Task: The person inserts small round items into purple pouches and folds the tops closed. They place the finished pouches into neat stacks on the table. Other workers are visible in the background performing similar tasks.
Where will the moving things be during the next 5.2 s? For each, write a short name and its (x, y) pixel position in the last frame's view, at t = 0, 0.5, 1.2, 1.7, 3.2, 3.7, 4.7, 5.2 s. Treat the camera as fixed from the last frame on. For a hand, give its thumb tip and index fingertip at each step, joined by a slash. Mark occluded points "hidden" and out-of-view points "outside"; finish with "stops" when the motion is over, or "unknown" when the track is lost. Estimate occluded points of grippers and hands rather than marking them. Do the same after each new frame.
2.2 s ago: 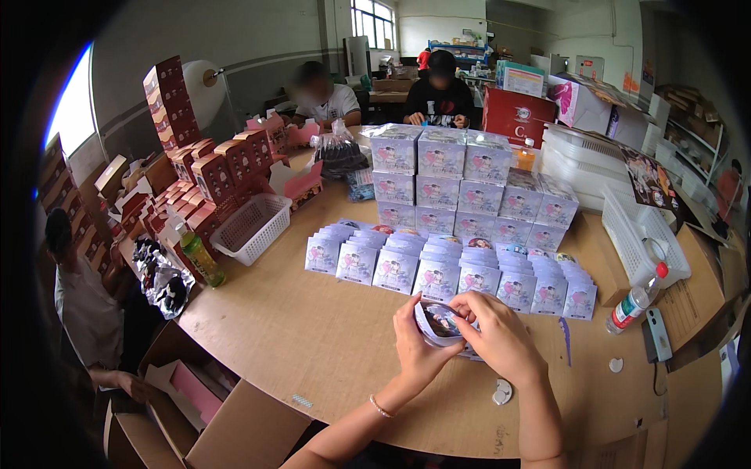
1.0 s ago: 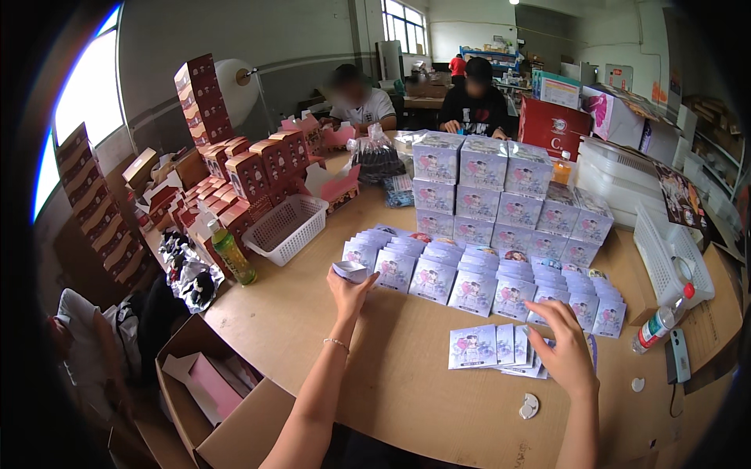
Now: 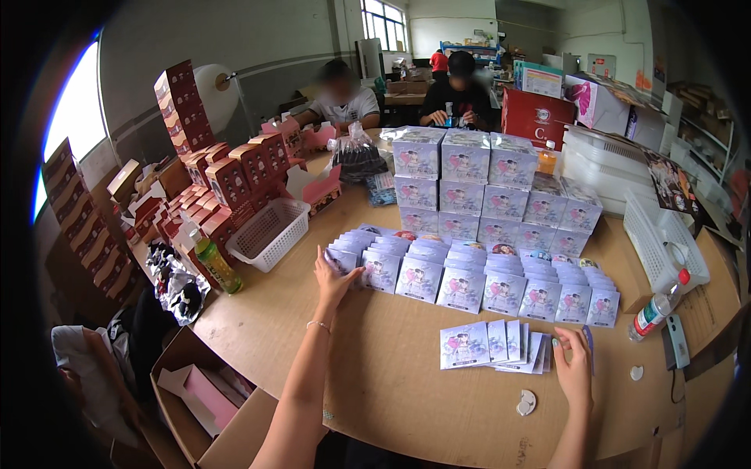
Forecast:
purple printed pouch: (465, 345) (452, 345) (469, 388) (493, 393) (490, 383) (488, 344) (479, 376) (476, 358)
small white round cutter: (527, 402) (525, 403) (519, 403) (523, 392) (504, 389) hidden hidden (525, 406)
yellow-green round badge: hidden hidden hidden hidden hidden hidden (479, 375) (489, 352)
left hand: (362, 270)/(316, 245) (465, 373)/(456, 319) (465, 391)/(475, 385) (487, 386)/(488, 381) (479, 360)/(474, 364) (469, 328)/(471, 325) (494, 379)/(476, 342) (488, 366)/(461, 322)
right hand: (558, 348)/(558, 334) (515, 402)/(536, 396) (519, 399)/(520, 394) (517, 388)/(518, 384) (498, 392)/(503, 388) (502, 386)/(509, 359) (491, 382)/(497, 379) (514, 360)/(514, 352)

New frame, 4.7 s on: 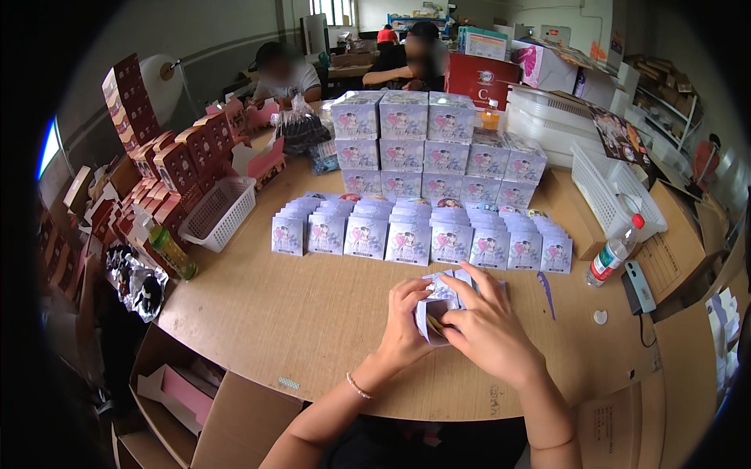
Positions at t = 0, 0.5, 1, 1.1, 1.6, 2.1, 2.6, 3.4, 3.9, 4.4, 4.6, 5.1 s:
purple printed pouch: (434, 322) (430, 306) (419, 301) (419, 302) (432, 304) (540, 270) (554, 258) stops
purple printed pouch: hidden hidden hidden hidden hidden (441, 292) (436, 293) (433, 326) (419, 344) (436, 364) stops
small white round cutter: hidden (489, 354) (489, 354) (489, 354) (489, 354) (489, 354) (489, 354) (488, 356) (489, 349) (478, 362) (465, 359) (457, 360)
yellow-green round badge: (435, 324) (440, 297) (422, 294) (420, 299) hidden hidden hidden hidden hidden hidden hidden hidden
left hand: (453, 329)/(427, 289) (445, 317)/(411, 273) (449, 314)/(404, 272) (451, 316)/(405, 273) (450, 321)/(415, 283) (461, 333)/(428, 278) (445, 328)/(426, 273) (429, 338)/(437, 297) (425, 342)/(441, 311) (433, 366)/(433, 357) (429, 361)/(431, 355) (432, 360)/(428, 357)
right hand: (449, 329)/(454, 326) (467, 304)/(467, 296) (446, 306)/(445, 296) (443, 311)/(439, 295) (435, 325)/(439, 312) (550, 273)/(557, 265) (553, 261)/(566, 242) (487, 342)/(507, 332) (479, 350)/(486, 344) (473, 365)/(474, 354) (461, 361)/(459, 351) (453, 364)/(452, 354)

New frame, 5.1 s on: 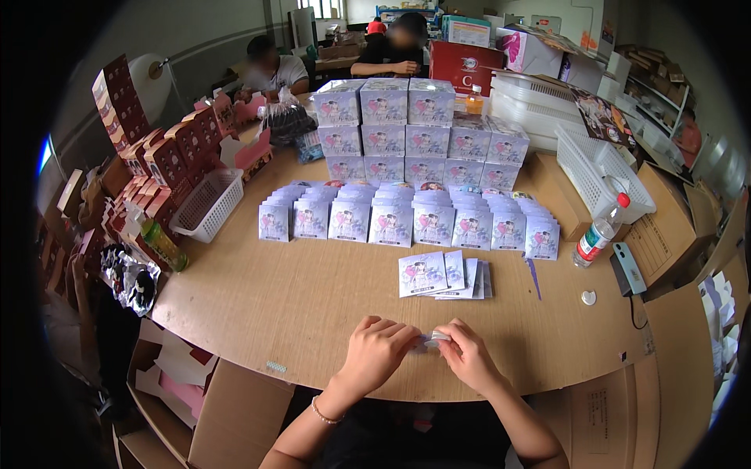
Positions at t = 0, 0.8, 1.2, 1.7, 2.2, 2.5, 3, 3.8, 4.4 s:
purple printed pouch: (422, 342) (422, 340) (421, 338) (421, 342) (423, 343) (417, 341) (410, 330) (411, 329) (398, 313)
small white round cutter: (438, 338) (439, 335) (438, 338) (440, 339) (449, 337) (453, 332) (450, 329) (427, 319) (428, 331)
left hand: (414, 339)/(410, 337) (414, 340)/(412, 337) (411, 336)/(409, 334) (412, 342)/(413, 338) (419, 350)/(419, 324) (427, 370)/(424, 313) (411, 333)/(411, 322) (406, 327)/(401, 320) (394, 292)/(390, 298)
right hand: (437, 345)/(435, 335) (438, 340)/(440, 335) (439, 344)/(439, 337) (441, 342)/(440, 334) (449, 339)/(449, 337) (458, 330)/(454, 332) (454, 329)/(450, 325) (429, 324)/(428, 317) (430, 335)/(431, 329)

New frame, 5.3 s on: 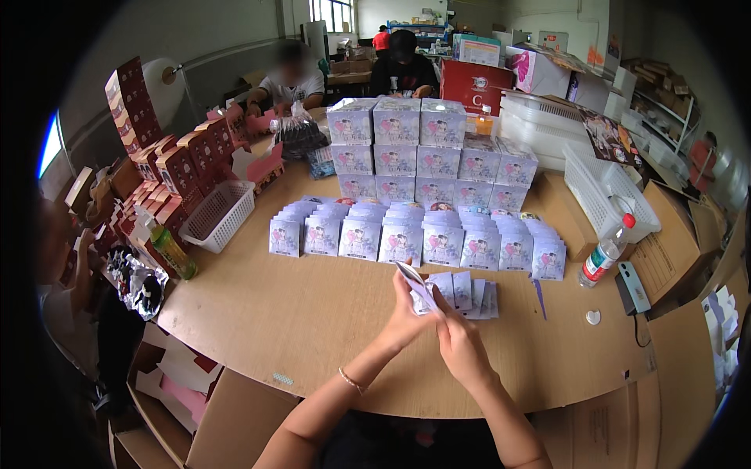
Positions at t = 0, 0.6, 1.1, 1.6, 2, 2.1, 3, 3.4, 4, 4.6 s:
purple printed pouch: (419, 291) (426, 311) (431, 356) (423, 356) (407, 356) (400, 353) (330, 242) (322, 239) stops
purple printed pouch: (440, 288) (440, 288) (440, 288) (440, 288) (440, 288) (440, 288) (440, 288) (430, 295) (417, 297) (429, 332)
red round badge: hidden (426, 315) (435, 355) (431, 336) (415, 338) hidden hidden hidden hidden hidden
left hand: (434, 305)/(410, 267) (439, 341)/(425, 280) (431, 391)/(452, 334) (411, 404)/(466, 344) (374, 390)/(457, 347) (374, 384)/(452, 340) (352, 259)/(314, 224) (338, 257)/(310, 222) (376, 292)/(371, 268) (425, 333)/(426, 325)
right hand: (435, 326)/(434, 307) (442, 323)/(433, 317) (446, 342)/(438, 338) (450, 324)/(442, 318) (437, 341)/(424, 330) (435, 346)/(424, 337) (365, 249)/(361, 220) (453, 284)/(451, 263) (419, 299)/(425, 287) (462, 359)/(474, 353)

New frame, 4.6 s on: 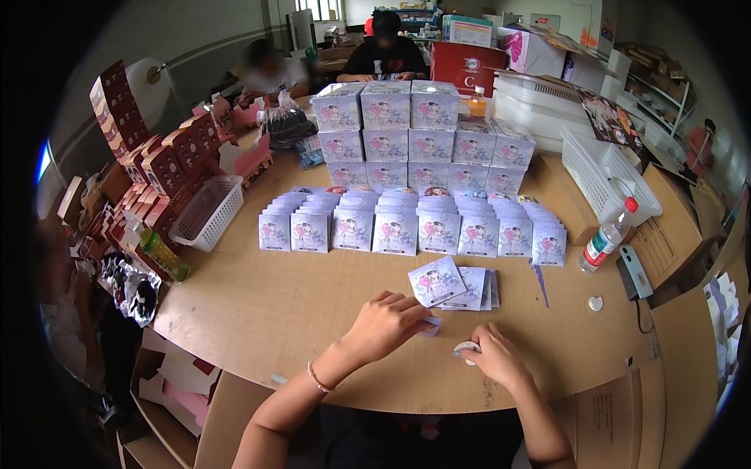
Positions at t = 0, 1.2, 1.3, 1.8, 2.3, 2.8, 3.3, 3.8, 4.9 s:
purple printed pouch: (427, 325) (427, 325) (428, 324) (425, 328) (430, 338) (417, 352) (446, 344) stops
small white round cutter: (467, 351) (442, 317) (443, 315) (442, 320) (449, 314) (463, 324) (474, 339) (470, 341) (466, 340)
left hand: (423, 325)/(424, 317) (417, 312)/(420, 311) (419, 311)/(421, 309) (419, 317)/(424, 316) (426, 311)/(424, 310) (437, 322)/(450, 327) (448, 338)/(442, 336) (447, 351)/(444, 344) (445, 343)/(443, 339)
right hand: (462, 350)/(475, 342) (444, 319)/(446, 313) (443, 317)/(446, 311) (445, 321)/(447, 316) (457, 309)/(453, 309) (468, 318)/(454, 315) (480, 333)/(471, 331) (479, 338)/(473, 335) (470, 342)/(465, 337)

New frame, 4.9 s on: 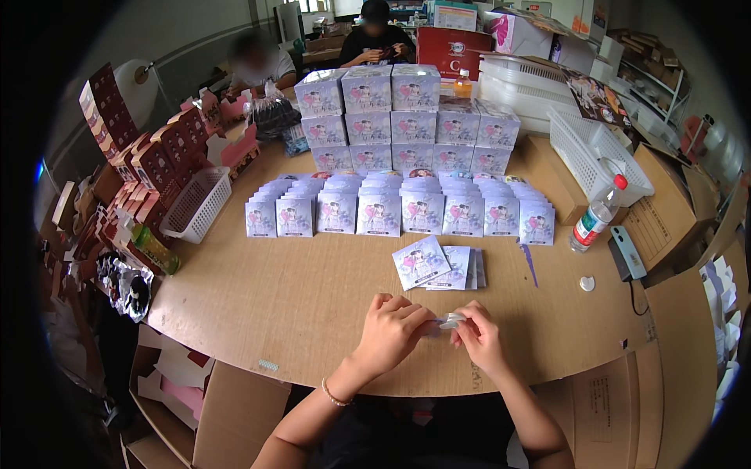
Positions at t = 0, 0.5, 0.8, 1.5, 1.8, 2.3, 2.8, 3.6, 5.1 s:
purple printed pouch: (432, 326) (426, 322) (405, 300) (397, 287) (417, 292) (410, 296) (409, 315) (387, 327) (380, 224)
small white round cutter: (452, 320) (443, 321) (438, 332) (457, 331) stops
light blue round badge: hidden hidden hidden hidden hidden (410, 297) (405, 292) (396, 306) hidden
left hand: (430, 323)/(427, 319) (422, 302)/(418, 305) (401, 269)/(398, 280) (367, 257)/(380, 263) (447, 317)/(409, 248) (425, 322)/(414, 261) (406, 360)/(436, 295) (356, 343)/(435, 312) (384, 268)/(376, 251)
right hand: (456, 323)/(451, 317) (443, 324)/(447, 317) (439, 338)/(449, 331) (443, 327)/(457, 307) (422, 327)/(420, 289) (429, 299)/(417, 289) (427, 282)/(416, 275) (413, 303)/(414, 298) (380, 230)/(387, 205)

